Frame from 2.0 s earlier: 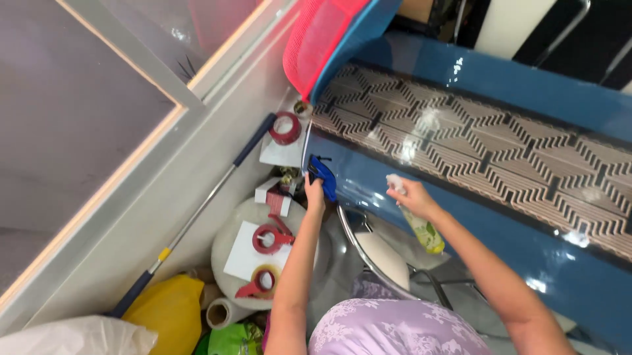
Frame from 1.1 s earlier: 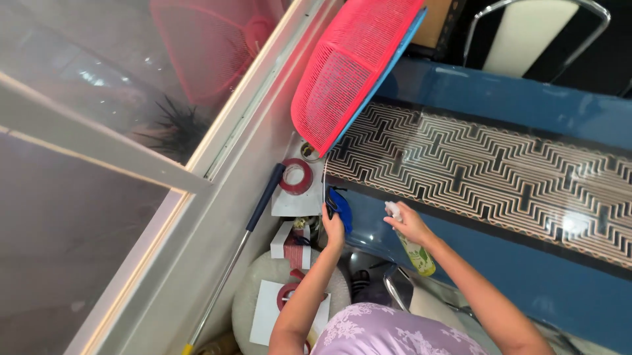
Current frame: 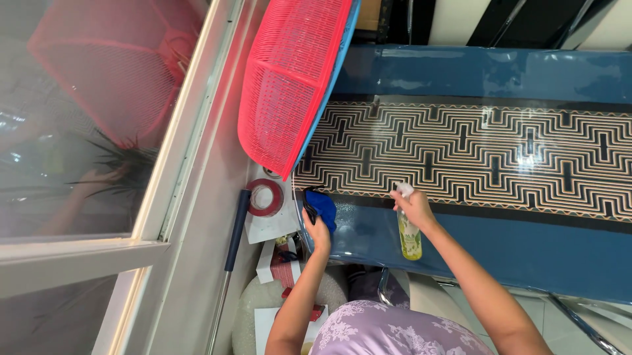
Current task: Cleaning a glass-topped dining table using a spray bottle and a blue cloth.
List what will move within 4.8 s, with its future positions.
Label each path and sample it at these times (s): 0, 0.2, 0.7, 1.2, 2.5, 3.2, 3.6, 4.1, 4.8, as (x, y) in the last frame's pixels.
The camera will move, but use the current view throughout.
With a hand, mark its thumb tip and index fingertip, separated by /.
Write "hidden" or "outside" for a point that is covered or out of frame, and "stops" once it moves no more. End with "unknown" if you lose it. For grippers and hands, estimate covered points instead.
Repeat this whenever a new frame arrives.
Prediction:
blue cloth with black trim: (321, 209) (321, 206) (323, 204) (325, 203) (337, 197) (350, 203) (373, 223) (356, 229) (340, 155)
spray bottle with yellow liquid: (408, 224) (416, 237) (436, 231) (444, 236) (446, 225) (435, 176) (420, 198) stops
left hand: (317, 212)/(305, 204) (318, 210)/(307, 199) (321, 207)/(308, 198) (323, 207)/(313, 197) (336, 202)/(326, 191) (342, 203)/(345, 196) (361, 218)/(368, 211) (309, 232)/(306, 221) (309, 236)/(302, 220)
right hand: (391, 195)/(393, 199) (387, 217)/(386, 209) (403, 212)/(408, 212) (407, 223)/(415, 224) (417, 207)/(425, 210) (420, 204)/(454, 180) (380, 222)/(375, 215) (347, 256)/(334, 231) (331, 169)/(318, 151)

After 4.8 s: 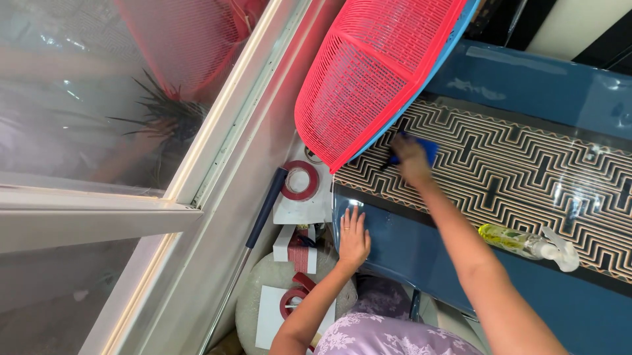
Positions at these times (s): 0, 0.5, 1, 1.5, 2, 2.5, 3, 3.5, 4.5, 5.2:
blue cloth with black trim: (415, 151) (393, 236) (418, 219) (485, 167) (397, 161) (469, 148) (481, 150) (491, 151) (395, 162) (488, 157)
left hand: (365, 230)/(360, 212) (368, 227)/(367, 209) (385, 225)/(385, 205) (399, 207)/(395, 188) (394, 203)/(387, 183) (392, 199)/(382, 177) (387, 197)/(375, 177) (391, 196)/(377, 176) (381, 195)/(367, 177) (384, 194)/(372, 174)
right hand: (400, 164)/(391, 141) (385, 256)/(370, 234) (409, 222)/(403, 204) (469, 176)/(480, 152) (375, 179)/(370, 167) (462, 148)/(460, 142) (382, 128)/(382, 115) (485, 149)/(483, 141) (362, 164)/(358, 153) (480, 153)/(490, 144)

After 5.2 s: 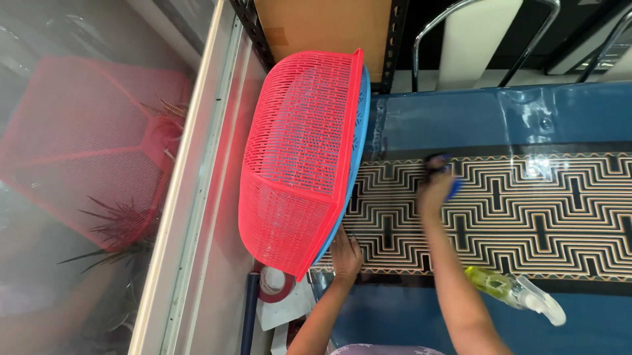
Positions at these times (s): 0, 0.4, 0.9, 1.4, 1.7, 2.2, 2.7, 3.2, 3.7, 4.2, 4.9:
blue cloth with black trim: (441, 176) (448, 231) (444, 320) (562, 281) (506, 332) (630, 280) outside outside outside outside outside
spray bottle with yellow liquid: (511, 291) (511, 291) (511, 291) (511, 291) (511, 291) (525, 293) outside outside outside outside outside
left hand: (354, 237)/(337, 220) (355, 240)/(342, 221) (379, 263)/(376, 245) (465, 303)/(451, 268) (507, 303)/(486, 259) (523, 294)/(505, 276) outside/(631, 321) outside outside outside outside
right hand: (433, 173)/(439, 163) (429, 244)/(437, 218) (443, 339)/(424, 315) (550, 295)/(544, 266) outside/(482, 325) (631, 294)/(620, 270) outside/(605, 312) outside outside outside outside

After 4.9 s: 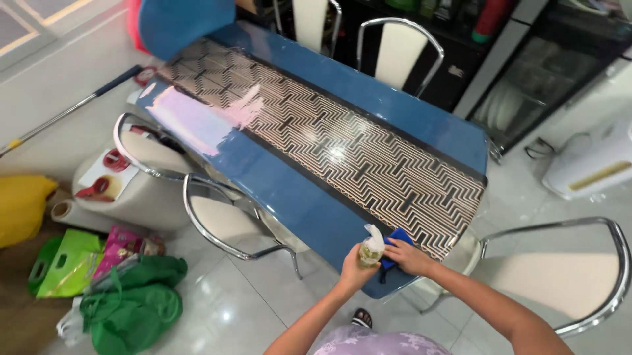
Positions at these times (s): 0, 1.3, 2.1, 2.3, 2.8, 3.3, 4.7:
blue cloth with black trim: (397, 248) (410, 185) (369, 140) (363, 132) (394, 152) (340, 132) (302, 161)
spray bottle with yellow liquid: (370, 250) (410, 200) (395, 170) (396, 167) (392, 172) (396, 151) (373, 157)
left hand: (380, 262)/(370, 246) (419, 201)/(401, 204) (397, 171)/(385, 176) (397, 166)/(385, 170) (389, 169)/(383, 177) (391, 152)/(383, 162) (368, 154)/(370, 170)
right hand: (400, 260)/(380, 249) (417, 192)/(399, 189) (374, 146)/(361, 147) (368, 137)/(356, 139) (404, 147)/(396, 157) (345, 133)/(338, 139) (301, 159)/(299, 163)

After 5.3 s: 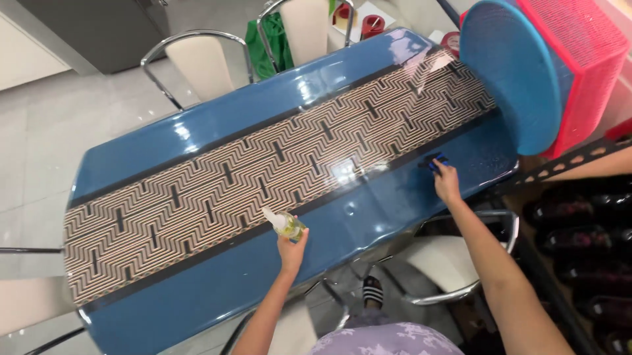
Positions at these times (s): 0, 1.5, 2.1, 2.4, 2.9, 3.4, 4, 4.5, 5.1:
blue cloth with black trim: (434, 165) (328, 195) (345, 195) (347, 192) (313, 186) (267, 216) (275, 222) (305, 199) (335, 192)
spray bottle with yellow liquid: (287, 226) (321, 219) (398, 203) (437, 211) (419, 227) (390, 234) (393, 221) (408, 234) (413, 218)
left hand: (306, 228)/(295, 216) (340, 219)/(327, 210) (408, 235)/(392, 217) (378, 212)/(359, 190) (308, 194)/(304, 186) (262, 221)/(257, 213) (272, 225)/(267, 216) (301, 202)/(299, 195) (330, 200)/(324, 192)
right hand: (434, 172)/(433, 159) (325, 215)/(319, 193) (387, 200)/(387, 176) (423, 196)/(420, 182) (397, 222)/(391, 207) (369, 230)/(366, 214) (376, 208)/(379, 193) (389, 227)/(384, 212) (392, 206)/(396, 197)

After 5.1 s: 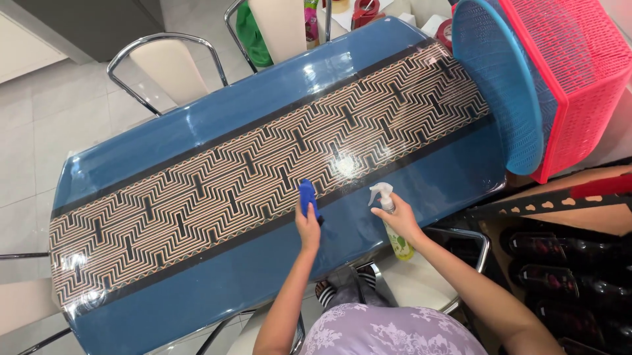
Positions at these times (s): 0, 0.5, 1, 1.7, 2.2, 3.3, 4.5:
blue cloth with black trim: (309, 199) (356, 193) (336, 197) (327, 220) (327, 220) (300, 203) (268, 224)
spray bottle with yellow liquid: (395, 225) (381, 231) (384, 231) (369, 217) (376, 222) (399, 231) (378, 278)
left hand: (309, 204)/(304, 194) (357, 202)/(352, 186) (335, 203)/(327, 192) (382, 235)/(374, 212) (386, 238)/(381, 220) (300, 205)/(295, 198) (268, 228)/(260, 222)
right hand: (373, 211)/(379, 201) (361, 223)/(363, 210) (367, 214)/(368, 205) (364, 207)/(358, 202) (372, 207)/(365, 208) (382, 189)/(386, 196) (349, 252)/(354, 252)

